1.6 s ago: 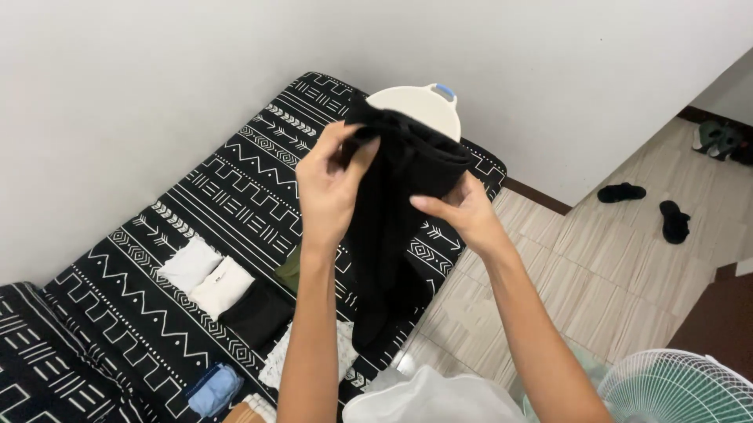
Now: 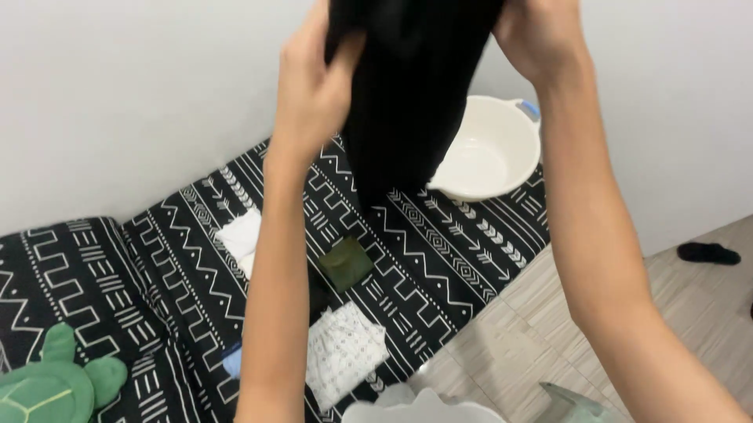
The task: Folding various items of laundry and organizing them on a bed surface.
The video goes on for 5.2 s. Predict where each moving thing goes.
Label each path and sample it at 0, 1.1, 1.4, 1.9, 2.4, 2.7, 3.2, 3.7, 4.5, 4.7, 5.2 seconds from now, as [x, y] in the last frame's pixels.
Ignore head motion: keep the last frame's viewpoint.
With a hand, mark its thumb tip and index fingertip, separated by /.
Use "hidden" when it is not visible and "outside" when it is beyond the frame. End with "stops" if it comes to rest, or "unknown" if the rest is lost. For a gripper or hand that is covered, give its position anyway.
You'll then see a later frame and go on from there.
black pants: [406, 82] [404, 283] [399, 295] [406, 311] [410, 305] [416, 308] [399, 271] [408, 280] [421, 310] [420, 306] [421, 317]
left hand: [355, 40]/[356, 9] [387, 320]/[385, 307] [369, 279]/[368, 274] [369, 271]/[366, 271] [376, 269]/[357, 278] [383, 271]/[363, 285] [370, 237]/[372, 238] [377, 289]/[382, 269] [400, 292]/[399, 276] [398, 286]/[390, 270] [399, 285]/[386, 284]
right hand: [501, 9]/[492, 11] [436, 294]/[429, 281] [403, 260]/[404, 255] [396, 259]/[402, 254] [398, 251]/[414, 257] [395, 252]/[407, 257] [403, 233]/[408, 229] [437, 259]/[427, 270] [440, 294]/[444, 289] [443, 288]/[450, 285] [452, 279]/[455, 288]

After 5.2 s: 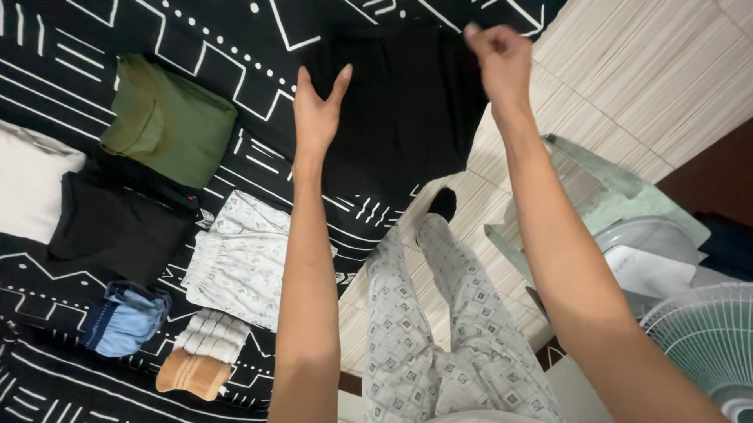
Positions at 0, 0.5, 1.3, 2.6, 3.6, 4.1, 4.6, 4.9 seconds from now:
black pants: [394, 108] [403, 109] [366, 142] [315, 136] stops
white electric fan with green blades: [706, 358] [706, 358] [706, 358] [706, 358] outside [720, 358] outside outside
left hand: [346, 71]/[311, 66] [358, 120]/[324, 117] [331, 199]/[311, 196] outside/[68, 400] [649, 316]/[636, 287] [609, 282]/[582, 272] [637, 290]/[600, 272] [637, 291]/[602, 273]
right hand: [471, 28]/[474, 49] [451, 116]/[464, 112] [394, 120]/[404, 89] [252, 358]/[196, 303] outside outside outside outside

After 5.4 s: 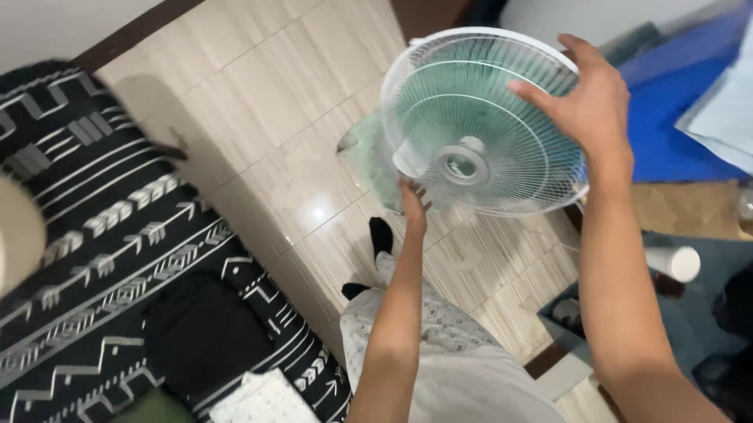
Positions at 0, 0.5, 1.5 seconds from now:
white electric fan with green blades: [485, 123] [395, 286] hidden
left hand: [395, 181]/[407, 179] [128, 389]/[134, 340] outside
right hand: [512, 92]/[565, 42] [181, 295]/[158, 257] outside

